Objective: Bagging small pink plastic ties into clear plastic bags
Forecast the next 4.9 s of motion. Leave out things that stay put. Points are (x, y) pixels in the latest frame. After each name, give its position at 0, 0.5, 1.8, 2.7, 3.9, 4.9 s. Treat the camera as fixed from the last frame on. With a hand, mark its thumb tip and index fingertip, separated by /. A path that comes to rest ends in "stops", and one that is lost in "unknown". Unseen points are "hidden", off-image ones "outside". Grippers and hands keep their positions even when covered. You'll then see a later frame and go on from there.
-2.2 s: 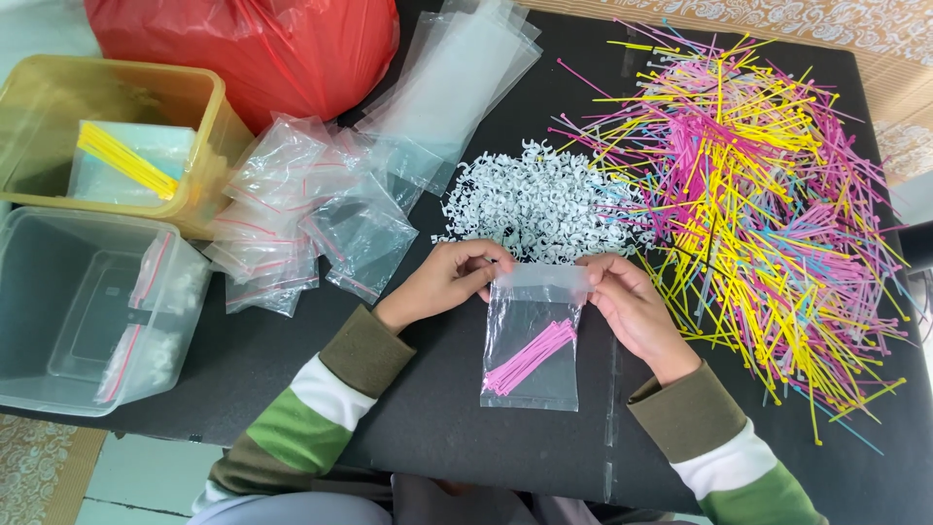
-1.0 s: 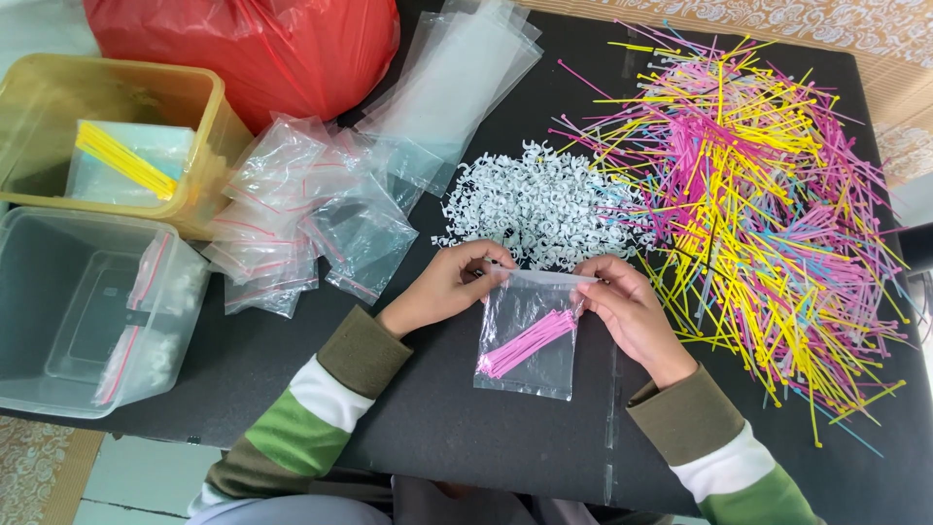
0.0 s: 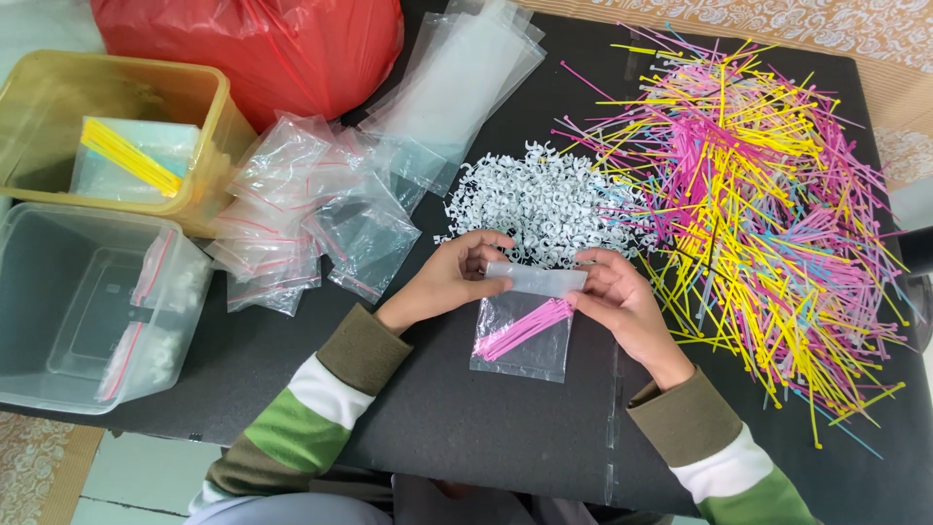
clear plastic bag of pink ties: (523, 324) (524, 318) (531, 299) (551, 284) (535, 302) (420, 318)
left hand: (508, 285)/(512, 245) (507, 281)/(527, 266) (520, 276)/(531, 263) (527, 292)/(529, 283) (529, 282)/(527, 283) (360, 294)/(331, 271)
right hand: (570, 300)/(576, 258) (573, 296)/(570, 284) (568, 295)/(560, 280) (578, 308)/(607, 255) (546, 314)/(542, 291) (446, 298)/(440, 261)

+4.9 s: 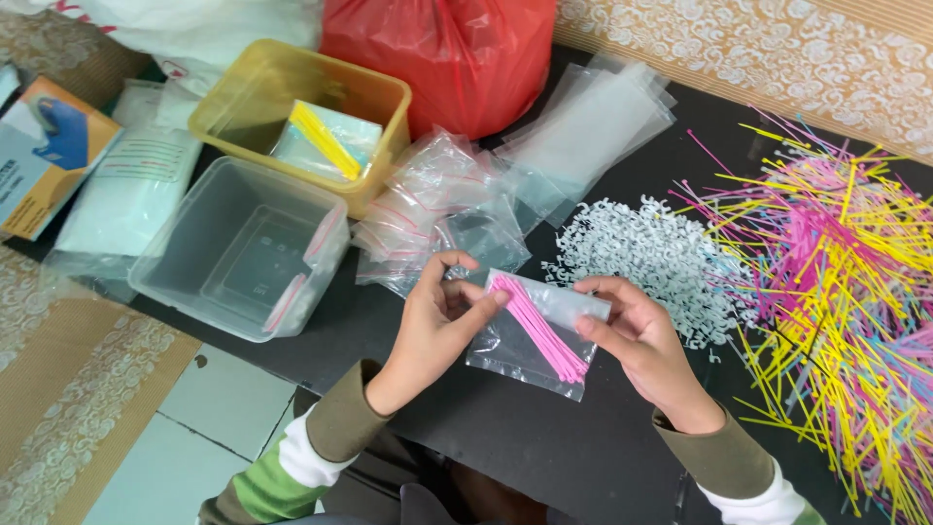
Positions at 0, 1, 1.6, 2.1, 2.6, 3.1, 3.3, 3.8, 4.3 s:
clear plastic bag of pink ties: (538, 332) (361, 144) (357, 136) stops
left hand: (505, 297)/(479, 270) (320, 110)/(319, 106) (326, 141)/(316, 90) (362, 192)/(362, 146) (527, 347)/(532, 319) (692, 364)/(695, 349) (737, 354)/(741, 341) (780, 332)/(783, 332) (781, 341)/(774, 335)
right hand: (578, 322)/(575, 286) (372, 133)/(376, 106) (373, 126)/(358, 101) (390, 150)/(379, 112) (529, 302)/(524, 271) (705, 366)/(703, 342) (757, 365)/(762, 347) (832, 359)/(807, 345) (827, 363)/(816, 352)

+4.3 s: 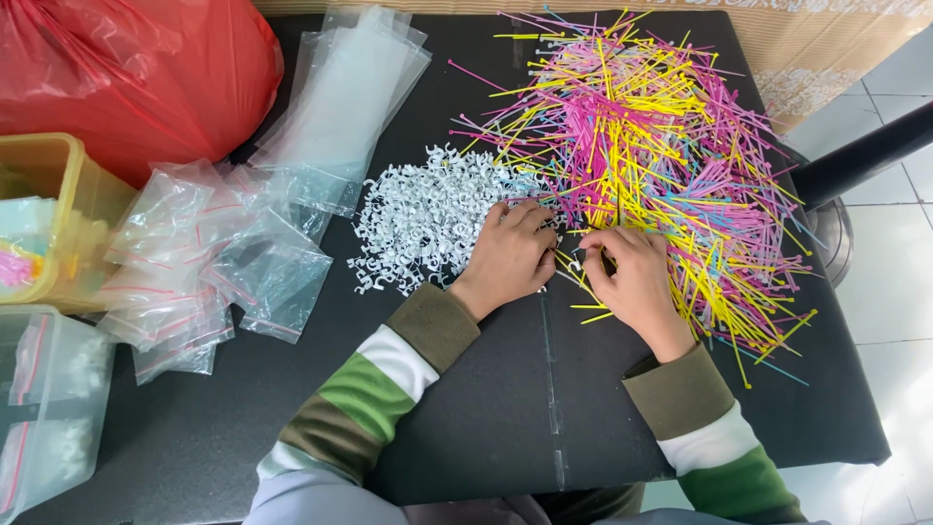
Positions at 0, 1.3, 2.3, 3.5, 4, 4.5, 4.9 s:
left hand: (552, 248)/(548, 245) (472, 328)/(459, 328) (468, 323)/(466, 315) (560, 248)/(558, 248) (549, 218)/(551, 215) (501, 264)/(499, 257) (443, 306)/(439, 310)
right hand: (594, 250)/(582, 244) (519, 315)/(507, 309) (500, 322)/(498, 316) (612, 262)/(611, 243) (621, 239)/(613, 227) (571, 270)/(561, 259) (508, 314)/(496, 313)

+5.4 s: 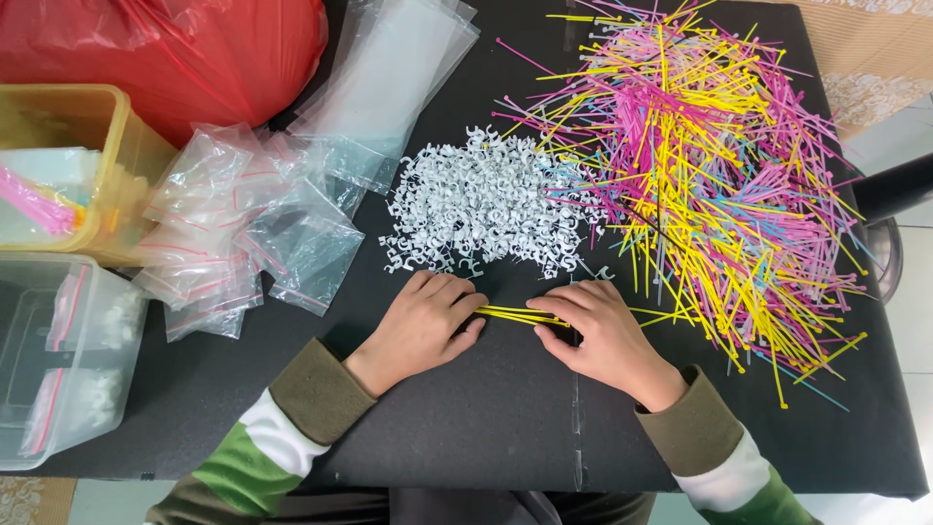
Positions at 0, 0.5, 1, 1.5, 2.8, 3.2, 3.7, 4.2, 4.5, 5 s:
left hand: (485, 321)/(483, 301) (518, 308)/(515, 290) (613, 218)/(602, 225) (613, 209)/(610, 215) (518, 214)/(514, 215) (465, 269)/(462, 267) (463, 276)/(460, 279) (473, 329)/(470, 288) (477, 316)/(474, 302) (553, 271)/(549, 263)
right hand: (537, 325)/(529, 305) (573, 281)/(571, 269) (623, 249)/(641, 249) (644, 242)/(652, 247) (695, 226)/(690, 222) (599, 262)/(593, 258) (628, 243)/(619, 239) (532, 319)/(528, 301) (532, 318)/(527, 306) (629, 266)/(651, 267)

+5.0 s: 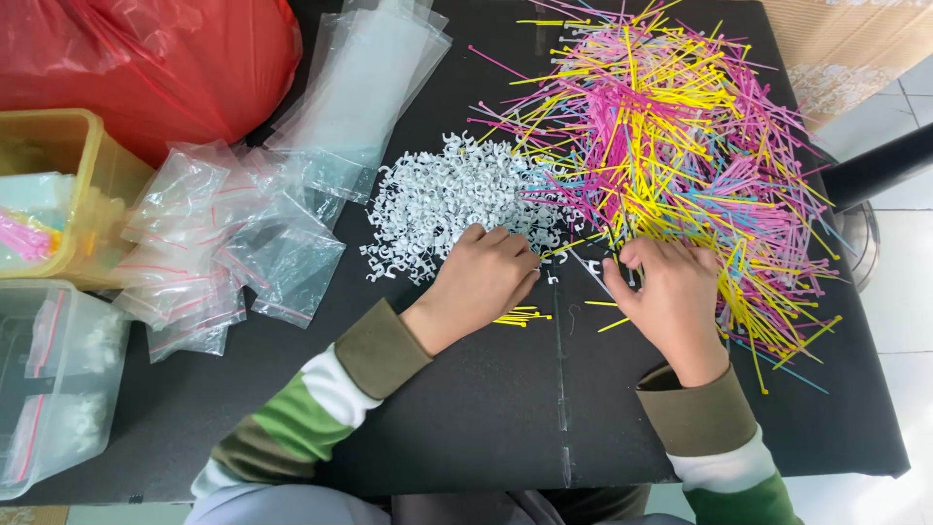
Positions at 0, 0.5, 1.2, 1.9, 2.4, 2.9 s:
left hand: (534, 272)/(529, 264) (544, 263)/(541, 253) (554, 260)/(553, 253) (492, 297)/(492, 290) (468, 328)/(468, 310) (474, 332)/(470, 311)
right hand: (608, 264)/(629, 264) (631, 267)/(624, 258) (676, 243)/(661, 239) (549, 312)/(533, 298) (516, 331)/(505, 310) (514, 330)/(508, 316)

